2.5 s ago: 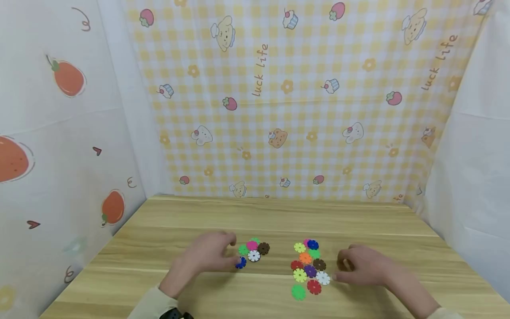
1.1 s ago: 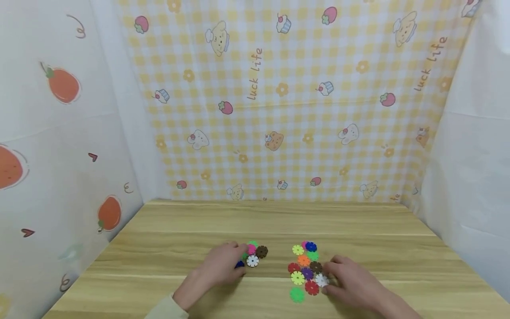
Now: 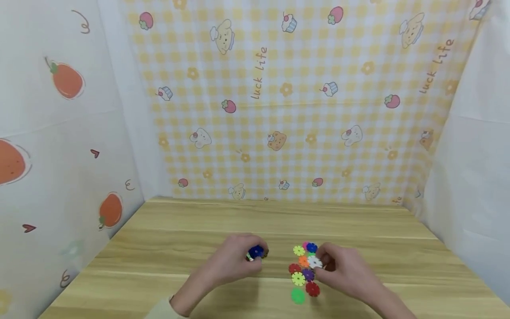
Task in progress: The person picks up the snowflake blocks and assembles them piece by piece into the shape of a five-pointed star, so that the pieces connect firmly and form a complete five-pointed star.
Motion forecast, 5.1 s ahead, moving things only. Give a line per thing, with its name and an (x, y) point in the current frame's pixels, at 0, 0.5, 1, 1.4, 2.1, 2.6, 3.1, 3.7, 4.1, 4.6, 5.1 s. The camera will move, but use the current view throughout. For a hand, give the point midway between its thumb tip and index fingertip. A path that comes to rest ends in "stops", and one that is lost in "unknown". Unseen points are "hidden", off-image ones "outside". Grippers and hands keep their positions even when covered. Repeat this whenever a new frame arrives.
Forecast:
blue snowflake block: (256, 253) (265, 251) (267, 247) (271, 249) (269, 246) (277, 249) (278, 250) (279, 250) (272, 249) (257, 231) (252, 226)
white snowflake block: (315, 262) (280, 257) (280, 253) (281, 256) (283, 250) (287, 252) (287, 252) (288, 253) (285, 254) (272, 235) (266, 228)
left hand: (259, 260) (271, 256) (273, 252) (277, 253) (277, 251) (280, 250) (279, 252) (280, 251) (280, 252) (264, 234) (257, 229)
right hand: (313, 271) (280, 264) (278, 258) (278, 256) (282, 247) (285, 250) (284, 250) (284, 251) (282, 251) (304, 287) (305, 294)

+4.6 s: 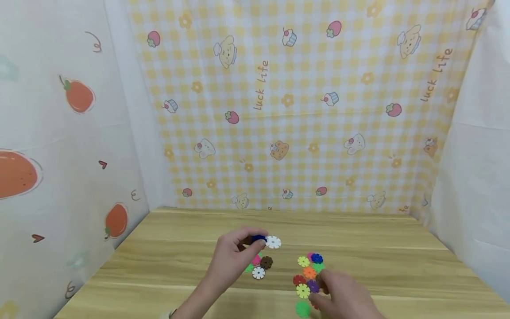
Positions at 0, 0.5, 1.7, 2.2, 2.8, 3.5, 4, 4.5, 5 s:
blue snowflake block: (258, 238) (253, 233) (249, 231) (249, 231) (251, 230) (255, 232) (260, 232) stops
white snowflake block: (273, 242) (268, 235) (263, 233) (263, 231) (265, 228) (269, 230) (272, 229) (272, 229) (271, 234)
green snowflake block: (303, 309) (303, 309) (312, 308) (314, 307) (296, 280) (266, 241) stops
red snowflake block: (314, 300) (313, 300) (308, 298) (304, 299) (295, 293) stops
left hand: (265, 241) (259, 236) (254, 233) (254, 232) (256, 232) (258, 233) stops
right hand: (307, 297) (309, 305) (304, 310) (308, 314) (297, 283) (268, 242) stops

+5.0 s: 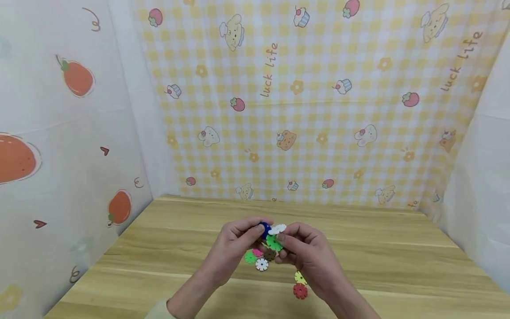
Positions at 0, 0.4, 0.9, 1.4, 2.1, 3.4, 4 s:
blue snowflake block: (265, 229) (268, 233) (269, 232) (263, 228) (266, 229) (254, 236) (264, 288)
white snowflake block: (277, 229) (280, 232) (284, 231) (276, 224) (279, 226) (267, 233) (277, 285)
green snowflake block: (274, 242) (276, 244) (281, 243) (277, 237) (277, 240) (269, 242) (274, 297)
left hand: (267, 228) (267, 229) (270, 234) (265, 230) (267, 231) (263, 242) (271, 291)
right hand: (277, 239) (277, 240) (279, 237) (277, 235) (278, 237) (294, 251) (325, 269)

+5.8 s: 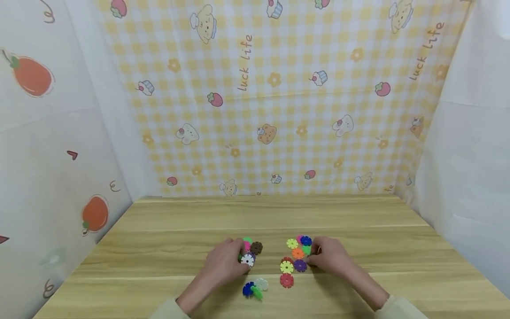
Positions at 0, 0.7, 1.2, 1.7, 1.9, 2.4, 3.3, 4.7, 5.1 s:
white snowflake block: (247, 260) (260, 238) (259, 239) (262, 240) (262, 239) (254, 231) (250, 228) (254, 230) (255, 234)
brown snowflake block: (315, 251) (275, 241) (273, 242) (274, 240) (274, 239) (267, 232) (263, 226) (265, 227) (267, 233)
purple snowflake block: (300, 265) (300, 265) (300, 265) (300, 265) (300, 265) (300, 265) (300, 262) (267, 238) (269, 244)
left hand: (243, 266) (259, 241) (260, 241) (262, 242) (262, 241) (254, 233) (250, 232) (254, 233) (257, 239)
right hand: (309, 261) (276, 239) (273, 241) (272, 240) (272, 239) (290, 252) (302, 267) (266, 232) (266, 238)

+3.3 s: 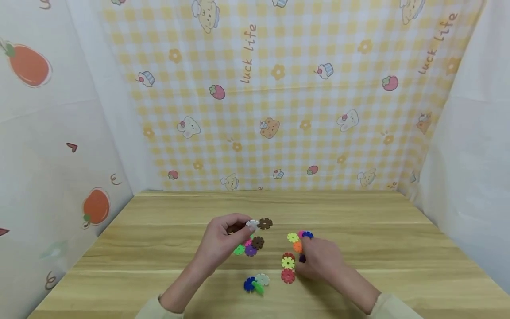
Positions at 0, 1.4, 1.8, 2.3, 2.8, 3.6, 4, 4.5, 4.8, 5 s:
white snowflake block: (252, 225) (257, 226) (258, 229) (260, 236) (257, 237) (259, 260) (259, 264) stops
brown snowflake block: (265, 223) (269, 222) (270, 228) (273, 233) (270, 235) (269, 260) (270, 263) (272, 266) stops
purple snowflake block: (302, 259) (269, 234) (271, 240) (273, 244) (268, 245) (265, 268) stops
left hand: (252, 229) (256, 230) (259, 236) (261, 241) (256, 243) (256, 264) (256, 267) (258, 268) (253, 261) (242, 250)
right hand: (304, 264) (268, 230) (268, 235) (267, 239) (264, 241) (311, 247) stops

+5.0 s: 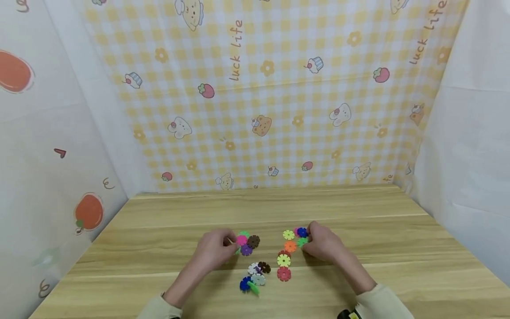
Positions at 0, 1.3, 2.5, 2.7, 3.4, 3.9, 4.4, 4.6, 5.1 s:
green snowflake block: (237, 249) (246, 238) (255, 240) (255, 241) (255, 234) (251, 230) (253, 233) (255, 234) (249, 225)
green snowflake block: (302, 242) (286, 235) (268, 242) (267, 245) (268, 236) (265, 231) (267, 235) (267, 236) (262, 222)
blue snowflake block: (302, 232) (302, 232) (302, 232) (302, 232) (302, 232) (302, 232) (303, 235) (304, 242) (280, 223)
left hand: (236, 250) (240, 242) (251, 245) (251, 246) (251, 239) (247, 235) (249, 238) (250, 238) (245, 226)
right hand: (305, 245) (286, 235) (270, 242) (269, 243) (273, 230) (304, 230) (301, 235) (303, 239) (281, 224)

